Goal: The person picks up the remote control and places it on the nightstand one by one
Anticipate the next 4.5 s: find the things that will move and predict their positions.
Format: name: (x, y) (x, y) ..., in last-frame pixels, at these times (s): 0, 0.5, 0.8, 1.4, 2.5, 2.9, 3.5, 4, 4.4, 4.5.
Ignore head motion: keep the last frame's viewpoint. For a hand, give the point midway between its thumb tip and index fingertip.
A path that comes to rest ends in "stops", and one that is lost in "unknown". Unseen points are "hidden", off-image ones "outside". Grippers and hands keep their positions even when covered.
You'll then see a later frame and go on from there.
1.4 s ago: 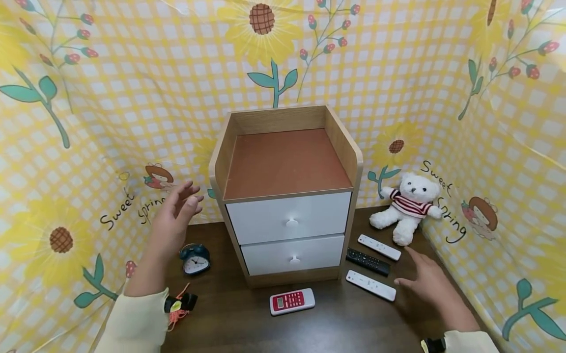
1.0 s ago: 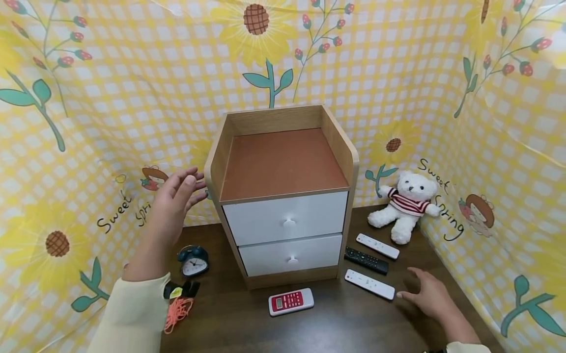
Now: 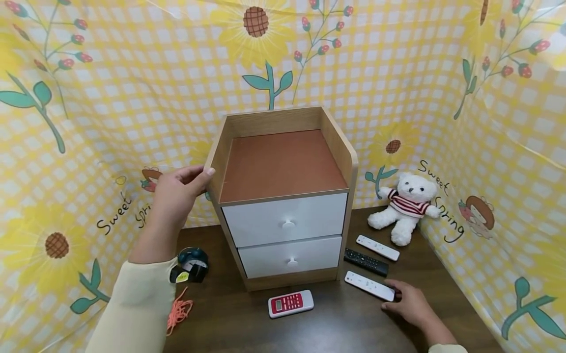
white remote control: (370, 285) (370, 286) (378, 277) (397, 213) (291, 153) (255, 166) (237, 165) stops
right hand: (372, 291) (372, 292) (378, 286) (394, 226) (285, 163) (248, 177) (230, 178) (231, 179) (273, 206) (289, 222)

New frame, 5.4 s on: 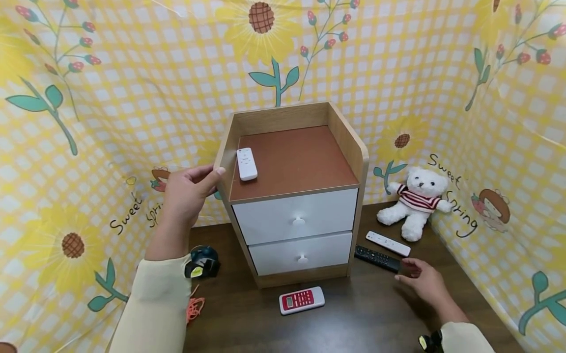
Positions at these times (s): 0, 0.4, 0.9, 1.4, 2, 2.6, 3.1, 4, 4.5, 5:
black remote control: (378, 259) (376, 256) (378, 258) (388, 245) (400, 149) (327, 120) (279, 154) (269, 158) stops
right hand: (387, 266) (381, 263) (379, 265) (386, 254) (395, 162) (320, 134) (273, 165) (262, 178) (293, 226) (378, 249)

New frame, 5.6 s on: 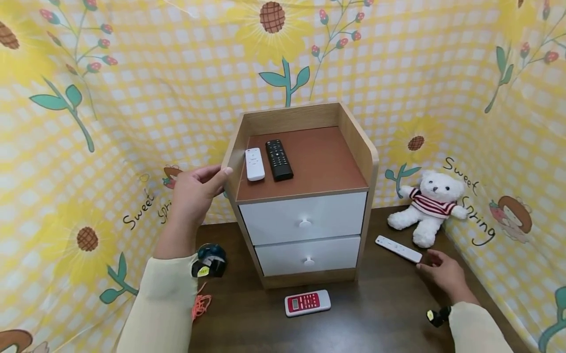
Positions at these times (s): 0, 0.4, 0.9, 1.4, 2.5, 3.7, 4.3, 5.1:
white remote control: (399, 249) (396, 249) (399, 248) (399, 187) (318, 128) (298, 153) stops
right hand: (410, 256) (403, 256) (400, 255) (399, 197) (316, 139) (294, 166) (295, 167) (323, 234)

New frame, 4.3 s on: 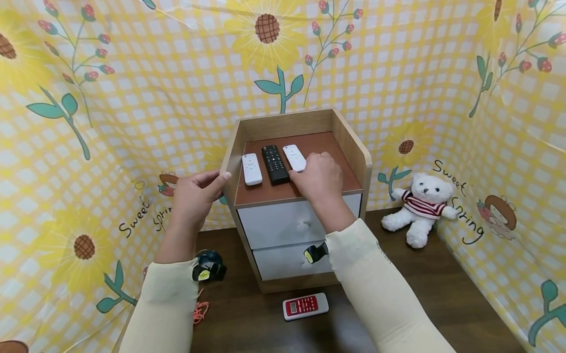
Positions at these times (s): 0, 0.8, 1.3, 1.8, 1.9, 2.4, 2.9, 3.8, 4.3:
red and white remote control: (305, 306) (305, 306) (305, 306) (305, 306) (305, 307) (302, 309) (289, 259) (325, 159) (327, 161)
right hand: (291, 171) (320, 235) (326, 295) (308, 300) (308, 301) (302, 306) (295, 260) (313, 169) (314, 170)

